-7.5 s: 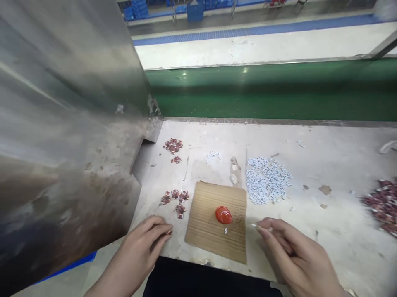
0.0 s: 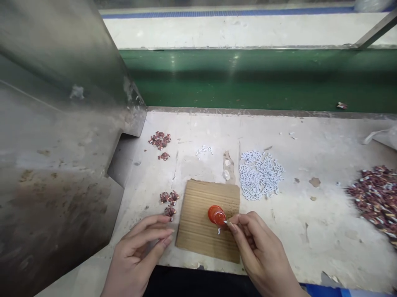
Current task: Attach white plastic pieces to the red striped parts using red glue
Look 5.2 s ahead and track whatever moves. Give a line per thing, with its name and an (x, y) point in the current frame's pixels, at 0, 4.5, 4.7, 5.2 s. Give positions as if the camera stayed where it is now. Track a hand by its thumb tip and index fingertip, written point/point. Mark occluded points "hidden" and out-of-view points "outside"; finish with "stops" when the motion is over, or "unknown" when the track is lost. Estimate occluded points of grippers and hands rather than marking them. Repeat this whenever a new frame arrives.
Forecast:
small white plastic piece: (226, 222) (241, 288) (262, 115) hidden
red striped part: hidden hidden (294, 107) (377, 105)
left hand: (167, 238)/(173, 236) outside/(207, 273) (156, 206)/(162, 186) (159, 205)/(178, 195)
right hand: (232, 226)/(228, 230) (250, 242)/(238, 246) (267, 115)/(262, 121) (283, 142)/(279, 145)

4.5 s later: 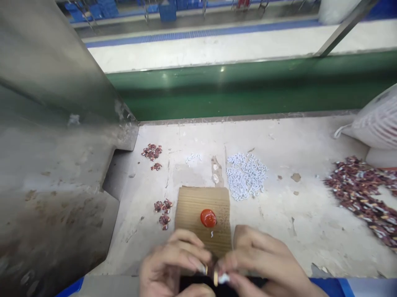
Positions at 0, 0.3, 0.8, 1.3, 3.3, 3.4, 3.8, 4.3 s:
small white plastic piece: (223, 279) (240, 122) hidden hidden hidden hidden hidden hidden
small white plastic piece: hidden hidden hidden hidden hidden (235, 244) (221, 223) (214, 223)
red striped part: (210, 273) (252, 118) (305, 114) stops
red striped part: hidden hidden (172, 204) (151, 208) (181, 282) (171, 251) (156, 246) (150, 245)
left hand: (204, 295)/(191, 268) (151, 215)/(155, 195) (154, 214)/(171, 203) (156, 211)/(158, 204) outside/(213, 273) (174, 258)/(186, 253) (160, 246)/(160, 240) (154, 246)/(159, 233)
right hand: (229, 236)/(223, 243) (243, 122)/(241, 128) (260, 144)/(258, 147) (270, 177)/(267, 177) unknown

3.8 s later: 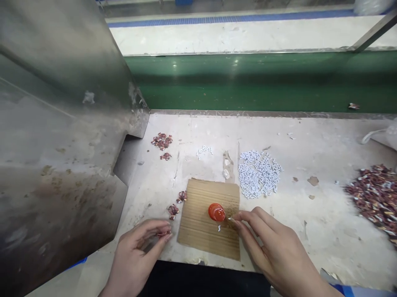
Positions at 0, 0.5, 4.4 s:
small white plastic piece: (230, 219) (223, 218) (236, 255)
red striped part: (163, 233) (153, 231) hidden
left hand: (166, 234)/(167, 228) (161, 233)/(166, 221) (194, 265)/(187, 241)
right hand: (239, 223)/(232, 220) (234, 223)/(228, 222) (236, 254)/(235, 263)

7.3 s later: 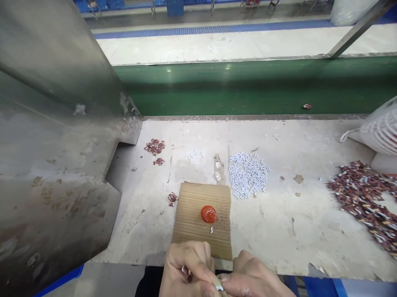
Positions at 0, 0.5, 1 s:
small white plastic piece: (220, 287) (207, 272) (218, 242)
red striped part: (186, 272) (178, 262) (165, 248)
left hand: outside/(216, 290) (200, 279)/(203, 283) (169, 241)/(181, 229)

